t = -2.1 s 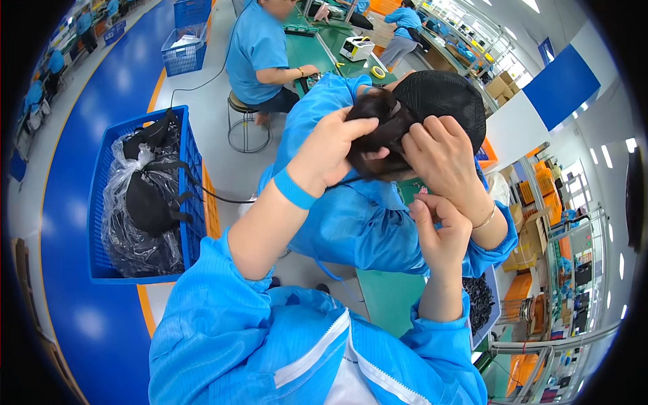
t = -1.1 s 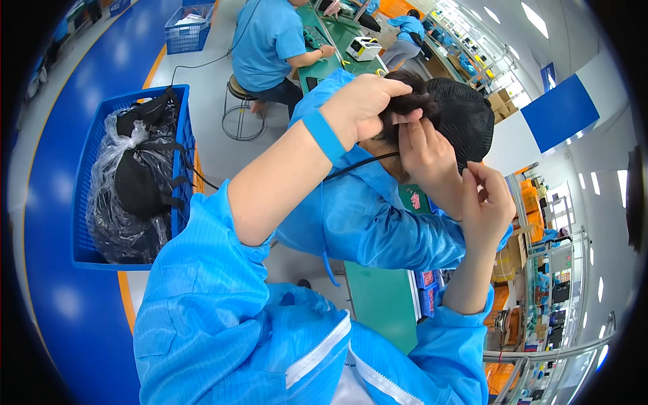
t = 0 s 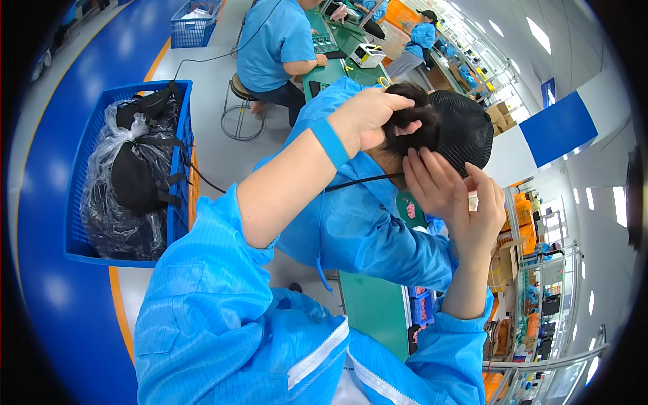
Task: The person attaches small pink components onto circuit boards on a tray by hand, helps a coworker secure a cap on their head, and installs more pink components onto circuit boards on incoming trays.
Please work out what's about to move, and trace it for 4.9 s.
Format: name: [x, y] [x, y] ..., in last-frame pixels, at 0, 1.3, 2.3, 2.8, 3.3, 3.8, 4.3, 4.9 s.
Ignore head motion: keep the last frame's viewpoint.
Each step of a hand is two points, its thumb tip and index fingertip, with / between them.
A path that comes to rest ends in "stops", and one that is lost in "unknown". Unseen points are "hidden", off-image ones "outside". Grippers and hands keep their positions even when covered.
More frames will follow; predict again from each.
left hand: [412, 100]/[419, 99] [400, 147]/[408, 139] [412, 151]/[418, 141] [412, 136]/[419, 130] [425, 172]/[437, 159] [416, 167]/[427, 158] [412, 158]/[420, 152] [421, 132]/[433, 124]
right hand: [461, 183]/[468, 171] [421, 153]/[428, 164] [438, 161]/[436, 171] [431, 175]/[434, 183] [436, 185]/[441, 194] [422, 183]/[429, 190] [422, 179]/[431, 186] [446, 164]/[449, 166]

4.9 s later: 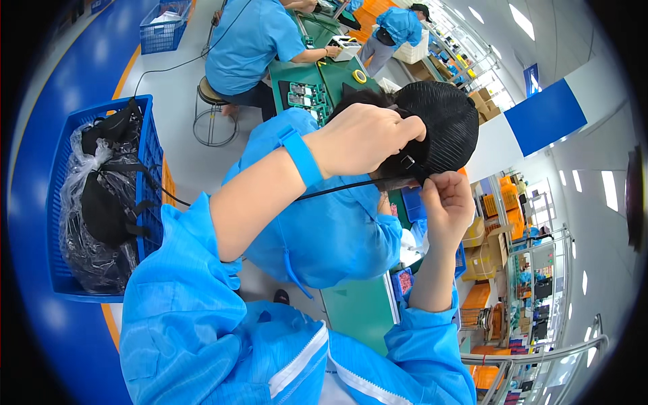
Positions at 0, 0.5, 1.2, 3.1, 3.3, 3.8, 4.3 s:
left hand: [398, 146]/[413, 137] [399, 148]/[418, 136] [407, 146]/[416, 140] [393, 152]/[407, 145] [393, 151]/[408, 143] [388, 144]/[401, 137] [387, 140]/[396, 131]
right hand: [428, 180]/[432, 182] [411, 170]/[420, 156] [408, 166]/[418, 155] [403, 160]/[408, 161] [405, 159]/[408, 159] [409, 157]/[418, 160] [436, 172]/[442, 177]

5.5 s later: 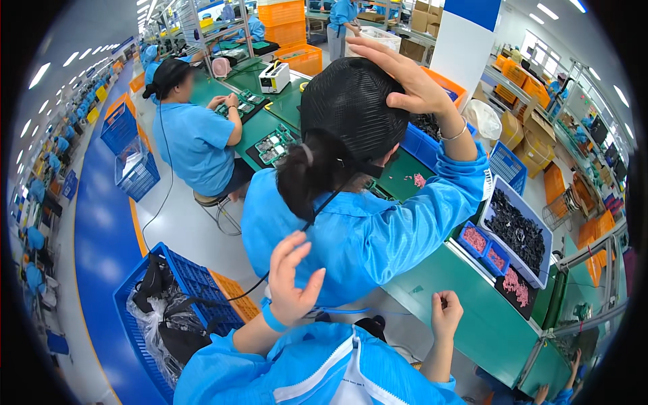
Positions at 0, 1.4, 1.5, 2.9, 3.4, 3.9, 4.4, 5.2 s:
left hand: [321, 271]/[308, 247] [446, 322]/[454, 315] [445, 323]/[452, 317] [436, 336]/[441, 316] [446, 333]/[451, 312] [443, 322]/[450, 303] [446, 317]/[452, 299] [442, 322]/[449, 304]
right hand: [436, 294]/[438, 298] [441, 347]/[445, 345] [438, 345]/[442, 344] [466, 381]/[474, 358] [486, 362]/[484, 353] [475, 366]/[486, 345] [476, 362]/[489, 342] [471, 368]/[486, 345]

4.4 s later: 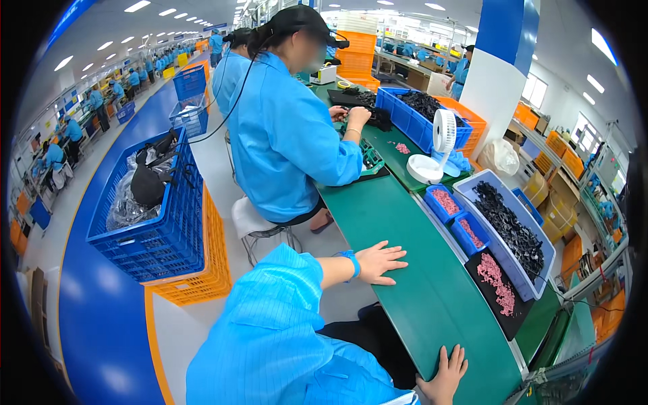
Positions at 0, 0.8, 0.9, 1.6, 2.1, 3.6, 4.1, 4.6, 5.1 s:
left hand: [392, 283]/[406, 263] [383, 282]/[398, 262] [383, 283]/[398, 263] [461, 305]/[470, 301] [486, 309]/[495, 301] [447, 320]/[447, 318] [430, 328]/[429, 328] [429, 329]/[433, 330] [416, 336]/[418, 333]
right hand: [420, 378]/[446, 348] [408, 379]/[440, 350] [409, 380]/[441, 350] [498, 312]/[497, 304] [499, 319]/[501, 311] [466, 354]/[468, 355] [465, 357]/[467, 357] [471, 354]/[473, 355] [462, 350]/[463, 351]

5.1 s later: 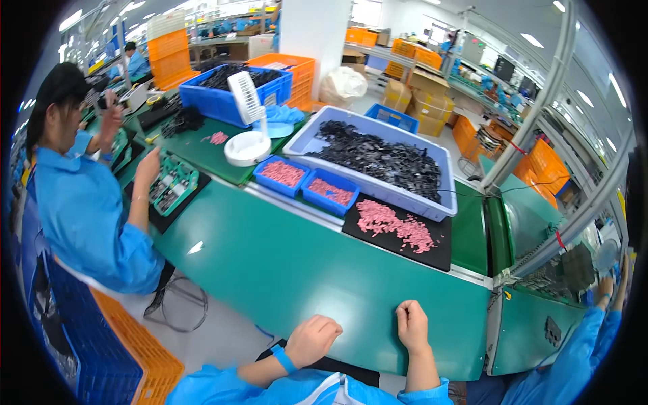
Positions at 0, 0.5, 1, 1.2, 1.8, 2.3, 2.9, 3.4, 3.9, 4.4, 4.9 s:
left hand: [336, 333]/[335, 331] [330, 333]/[330, 332] [325, 330]/[325, 328] [323, 330]/[324, 328] [333, 334]/[333, 332] [343, 332]/[343, 328] stops
right hand: [398, 309]/[400, 310] [392, 308]/[394, 308] [379, 312]/[380, 309] [347, 335]/[349, 333] [352, 348]/[353, 347] [360, 342]/[362, 341] [362, 339]/[361, 339] [362, 339]/[361, 338] [383, 319]/[387, 320] [389, 314]/[391, 315] [390, 315]/[392, 316]

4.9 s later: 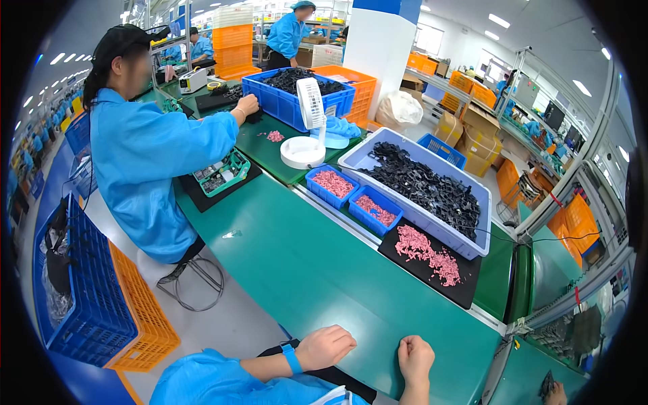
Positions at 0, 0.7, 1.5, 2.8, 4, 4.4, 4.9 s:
right hand: [404, 343]/[405, 344] [403, 344]/[405, 344] [410, 339]/[410, 341] [412, 336]/[414, 336] [407, 337]/[409, 338] outside unknown

